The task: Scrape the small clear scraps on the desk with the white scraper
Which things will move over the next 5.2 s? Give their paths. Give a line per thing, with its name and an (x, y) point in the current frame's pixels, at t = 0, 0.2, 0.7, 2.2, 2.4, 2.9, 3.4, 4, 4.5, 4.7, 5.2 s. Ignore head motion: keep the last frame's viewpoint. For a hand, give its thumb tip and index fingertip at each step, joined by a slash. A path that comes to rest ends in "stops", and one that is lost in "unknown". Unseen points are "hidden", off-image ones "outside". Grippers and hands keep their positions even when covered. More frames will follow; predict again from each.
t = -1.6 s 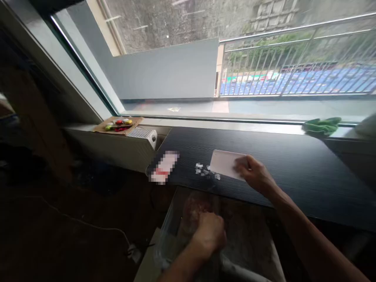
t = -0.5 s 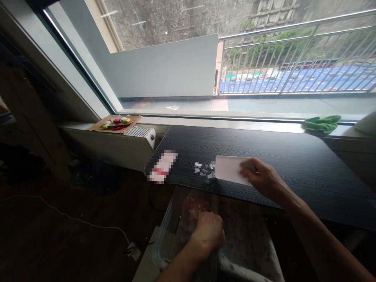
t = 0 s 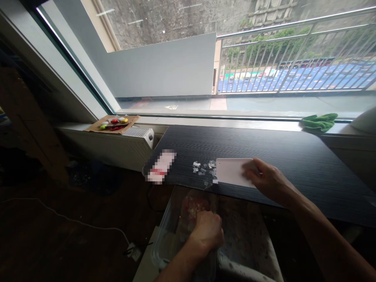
white plastic scraper: (234, 172) (232, 171) (247, 173) (245, 183) (246, 181) (225, 183) (222, 181) (223, 168) (235, 173) (256, 180) (230, 184)
clear plastic container: (185, 233) (184, 231) (178, 231) (177, 231) (183, 234) (200, 232) (198, 229) (200, 229) (195, 230) (193, 227) (192, 221)
left hand: (220, 230)/(217, 229) (219, 230)/(217, 230) (206, 220)/(207, 222) (202, 217)/(204, 218) (215, 226)/(213, 225) (233, 239)/(228, 233) (231, 235)/(226, 234) (233, 235)/(228, 228) (228, 232)/(224, 229) (227, 231)/(223, 230) (224, 227)/(222, 227)
right hand: (245, 171)/(247, 173) (245, 171)/(247, 173) (260, 173)/(260, 174) (255, 181)/(252, 180) (257, 182)/(254, 181) (237, 182)/(237, 185) (232, 180)/(233, 183) (232, 173)/(231, 168) (243, 178)/(241, 174) (264, 186)/(264, 183) (240, 192)/(235, 187)

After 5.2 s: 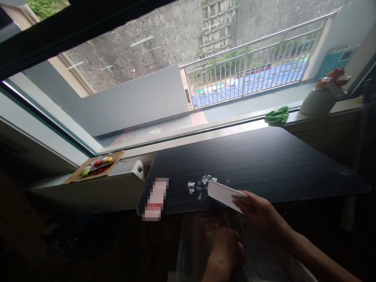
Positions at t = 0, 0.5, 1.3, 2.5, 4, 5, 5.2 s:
white plastic scraper: (227, 196) (219, 194) (218, 193) (218, 193) (234, 166) (196, 170) (191, 177)
clear plastic container: (204, 251) (205, 257) (205, 261) (204, 263) (204, 263) (203, 261) (200, 265)
left hand: (238, 246)/(236, 245) (240, 245)/(236, 244) (239, 246)/(236, 245) (234, 242)/(232, 242) (235, 245)/(233, 245) (236, 256)/(233, 253) (231, 259)/(228, 256)
right hand: (238, 201)/(232, 197) (229, 198)/(222, 195) (226, 194)/(222, 192) (225, 193)/(222, 192) (240, 170)/(238, 166) (206, 172)/(198, 172) (201, 173)/(194, 176)

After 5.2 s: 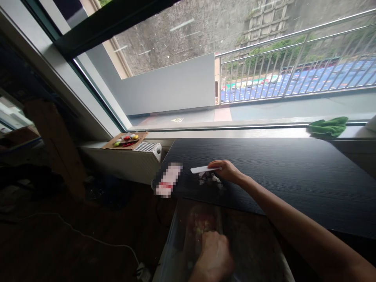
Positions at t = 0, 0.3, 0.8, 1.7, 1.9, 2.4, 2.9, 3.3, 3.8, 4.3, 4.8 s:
white plastic scraper: (203, 169) (219, 182) (227, 188) (226, 187) (228, 190) (228, 187) (222, 184) (227, 193) (241, 185) (229, 180) (227, 167)
pile of small clear scraps: (210, 179) hidden hidden (210, 193) (209, 194) (210, 196) (210, 195) (215, 192) (220, 189) stops
clear plastic container: (195, 246) (193, 246) (200, 247) (206, 249) (207, 249) (207, 250) stops
left hand: (226, 253)/(223, 250) (226, 254)/(223, 251) (234, 253)/(230, 249) (245, 256)/(240, 252) (245, 256)/(241, 253) (245, 255)/(240, 252) (245, 256)/(240, 251) (244, 255)/(240, 252) stops
right hand: (215, 168)/(207, 169) (230, 178)/(220, 179) (242, 185)/(230, 185) (238, 191)/(233, 188) (239, 194)/(234, 191) (238, 191)/(234, 187) (232, 189)/(229, 186) (239, 194)/(235, 191) (251, 191)/(247, 188) (240, 184)/(238, 183) (237, 170)/(235, 170)

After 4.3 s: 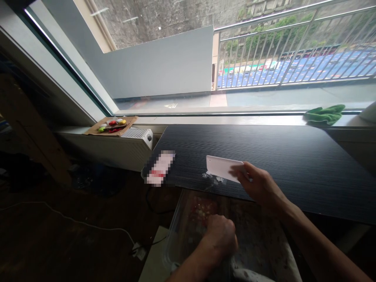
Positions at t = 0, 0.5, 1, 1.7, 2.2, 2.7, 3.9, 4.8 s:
white plastic scraper: (224, 168) (222, 155) (240, 166) (268, 183) (271, 188) (242, 170) (240, 159) (180, 151)
clear plastic container: (197, 234) (196, 234) (192, 235) (186, 232) (186, 234) (188, 234) (192, 234) (199, 227)
left hand: (233, 237)/(229, 234) (232, 236)/(229, 234) (228, 233)/(225, 233) (218, 225)/(219, 228) (218, 224)/(219, 227) (224, 232)/(222, 231) (227, 232)/(223, 231) (232, 235)/(225, 228)
right hand: (236, 172)/(233, 171) (233, 158)/(231, 158) unknown

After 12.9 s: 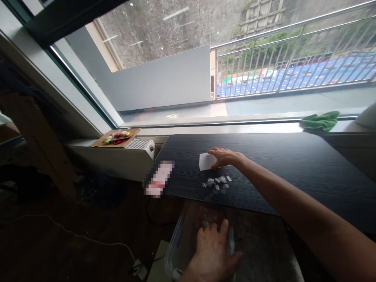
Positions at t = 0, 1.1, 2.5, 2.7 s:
white plastic scraper: (211, 161) (247, 163) stops
left hand: (240, 255)/(225, 221) (223, 252)/(221, 237) (220, 234)/(222, 227) (219, 249)/(219, 217)
right hand: (212, 169)/(206, 154) (256, 159)/(252, 155) (258, 159)/(255, 154) (258, 159)/(255, 154)

